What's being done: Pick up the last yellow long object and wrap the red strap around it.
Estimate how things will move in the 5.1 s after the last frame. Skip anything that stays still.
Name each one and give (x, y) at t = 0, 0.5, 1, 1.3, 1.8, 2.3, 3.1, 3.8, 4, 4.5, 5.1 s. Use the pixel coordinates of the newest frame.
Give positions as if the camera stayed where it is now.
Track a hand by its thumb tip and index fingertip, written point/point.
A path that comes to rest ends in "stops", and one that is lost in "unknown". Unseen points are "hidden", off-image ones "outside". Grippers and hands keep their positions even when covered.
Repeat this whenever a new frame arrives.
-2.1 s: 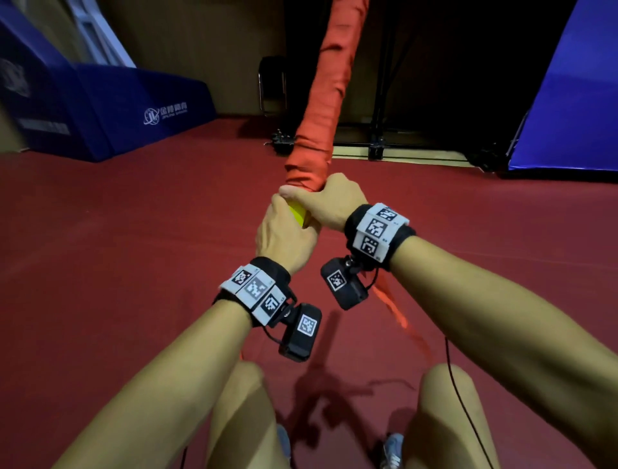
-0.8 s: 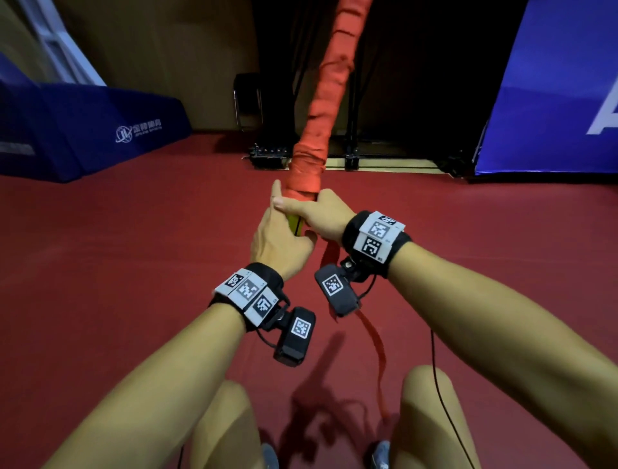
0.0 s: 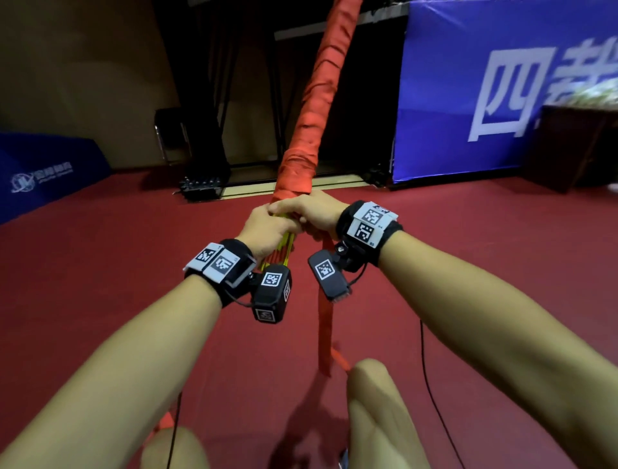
bundle of yellow slats with red strap: (309, 131) (315, 119) (291, 135) (275, 145) (233, 147) (194, 160) (20, 195) (67, 194) (111, 175) (249, 134) (287, 131)
left hand: (297, 235)/(302, 227) (311, 210)/(299, 199) (292, 238)/(294, 233) (266, 239)/(257, 217) (238, 222)/(236, 217) (190, 273)/(188, 259) (65, 275)/(46, 272) (91, 267)/(71, 270) (136, 241)/(120, 243) (249, 214)/(234, 208) (287, 223)/(284, 218)
right hand: (271, 207)/(295, 216) (288, 196)/(308, 205) (267, 216)/(283, 219) (246, 228)/(261, 228) (210, 209)/(228, 228) (139, 261)/(154, 256) (6, 295)/(51, 287) (49, 274)/(83, 270) (96, 246)/(127, 246) (211, 204)/(230, 209) (263, 195)/(278, 198)

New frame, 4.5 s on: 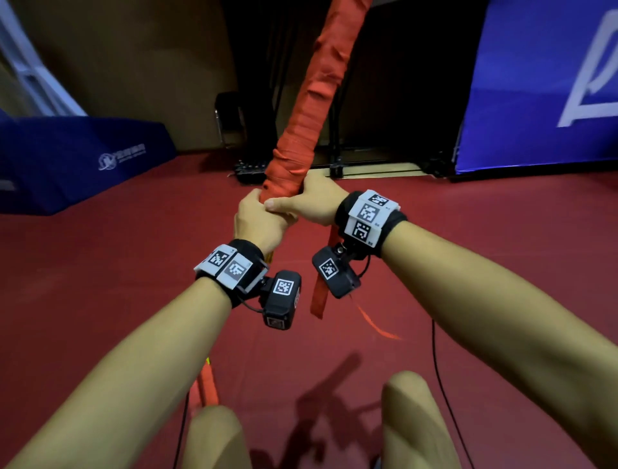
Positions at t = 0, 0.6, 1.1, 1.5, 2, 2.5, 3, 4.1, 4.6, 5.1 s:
bundle of yellow slats with red strap: (304, 126) (348, 123) (310, 133) (290, 146) (299, 156) (262, 169) (251, 174) (251, 178) (267, 176) (270, 183)
left hand: (298, 212)/(283, 205) (340, 228)/(337, 221) (306, 232)/(305, 223) (297, 227)/(293, 227) (300, 248)/(300, 234) (278, 263)/(280, 259) (274, 251)/(275, 257) (270, 253)/(264, 250) (272, 258)/(251, 243) (275, 274)/(273, 267)
right hand: (260, 203)/(279, 205) (315, 196)/(331, 198) (296, 208)/(322, 213) (278, 205)/(306, 222) (284, 223)/(297, 233) (283, 230)/(296, 240) (236, 236)/(273, 245) (263, 240)/(279, 250) (234, 237)/(265, 252) (244, 254)/(273, 257)

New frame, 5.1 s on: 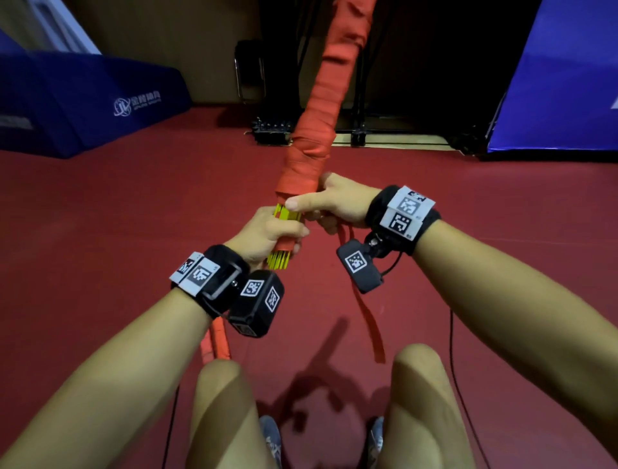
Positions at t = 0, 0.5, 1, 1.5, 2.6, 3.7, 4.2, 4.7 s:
bundle of yellow slats with red strap: (316, 131) (319, 125) (313, 143) (290, 162) (300, 125) (304, 31) (302, 11) (392, 16)
left hand: (312, 233)/(308, 226) (306, 222)/(292, 219) (305, 231)/(295, 230) (307, 245)/(307, 236) (313, 204)/(297, 195) (303, 163)/(310, 159) (302, 138)/(290, 146) (347, 145)/(326, 129)
right hand: (280, 208)/(310, 215) (313, 203)/(312, 212) (279, 211)/(309, 228) (283, 223)/(301, 229) (313, 199)/(309, 207) (276, 129)/(308, 149) (307, 124)/(311, 138) (316, 114)/(342, 138)

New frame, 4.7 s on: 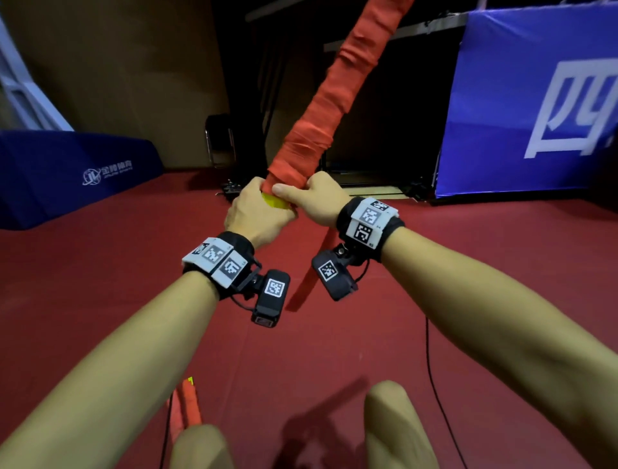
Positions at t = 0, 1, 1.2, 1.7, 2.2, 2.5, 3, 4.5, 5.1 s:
bundle of yellow slats with red strap: (319, 121) (383, 135) (364, 134) (336, 158) (289, 171) (288, 182) (265, 191) (279, 241) (285, 271)
left hand: (297, 209)/(280, 197) (356, 221)/(351, 217) (348, 223)/(339, 210) (317, 257)/(311, 260) (295, 247)/(294, 241) (292, 254)/(285, 243) (279, 262)/(277, 258) (279, 307)/(271, 292) (284, 335)/(279, 329)
right hand: (270, 188)/(293, 204) (346, 212)/(363, 219) (318, 194)/(336, 214) (293, 230)/(305, 235) (268, 227)/(296, 246) (265, 241)/(285, 251) (258, 242)/(283, 250) (253, 283)/(263, 291) (270, 318)/(274, 322)

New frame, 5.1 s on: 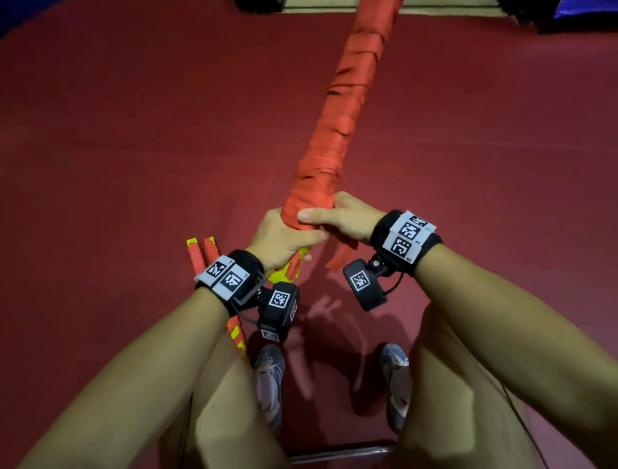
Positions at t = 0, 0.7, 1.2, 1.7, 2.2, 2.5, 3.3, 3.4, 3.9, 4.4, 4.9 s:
bundle of yellow slats with red strap: (331, 137) (317, 186) (309, 186) (319, 184) (347, 182) (341, 183) (337, 213) (336, 225) (319, 244) (309, 232) (299, 238)
left hand: (322, 240)/(315, 230) (323, 230)/(321, 215) (321, 221)/(311, 206) (328, 224)/(312, 206) (338, 214)/(330, 191) (340, 227)/(343, 222) (335, 248)/(324, 248) (335, 252)/(326, 242) (331, 217)/(333, 232) (327, 245)/(313, 233) (305, 234)/(297, 231)
right hand: (302, 216)/(309, 223) (304, 214)/(315, 230) (331, 198)/(328, 213) (332, 217)/(335, 219) (329, 198)/(342, 206) (331, 196)/(341, 207) (343, 238)/(338, 247) (343, 245)/(338, 252) (340, 252)/(331, 259) (326, 231)/(320, 234) (323, 230)/(315, 226)

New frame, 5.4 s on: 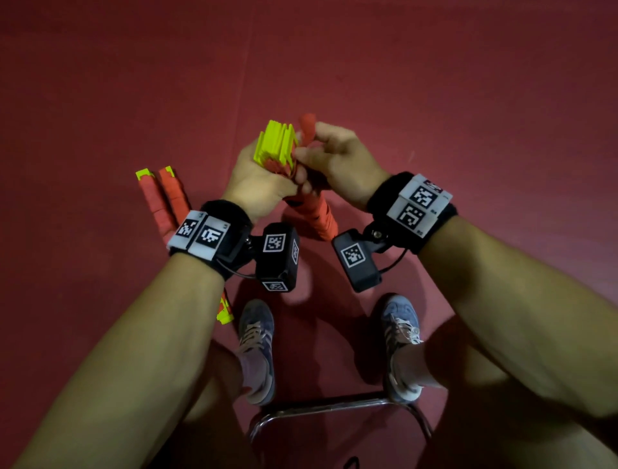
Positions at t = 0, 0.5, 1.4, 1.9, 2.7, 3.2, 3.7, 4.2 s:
bundle of yellow slats with red strap: (297, 184) (305, 180) (293, 181) (289, 180) (293, 171) (310, 169) (308, 168) (316, 166)
left hand: (293, 190)/(299, 163) (302, 195)/(317, 168) (295, 164)/(278, 150) (285, 169)/(269, 154) (295, 169)/(285, 141) (302, 179)/(309, 136) (300, 177)/(307, 139) (316, 167)/(311, 139)
right hand: (298, 154)/(296, 153) (317, 152)/(313, 154) (300, 151)/(303, 153) (294, 163)/(305, 161) (305, 157)/(303, 155) (318, 169)/(317, 164) (304, 183)/(308, 169) (318, 172)/(324, 170)

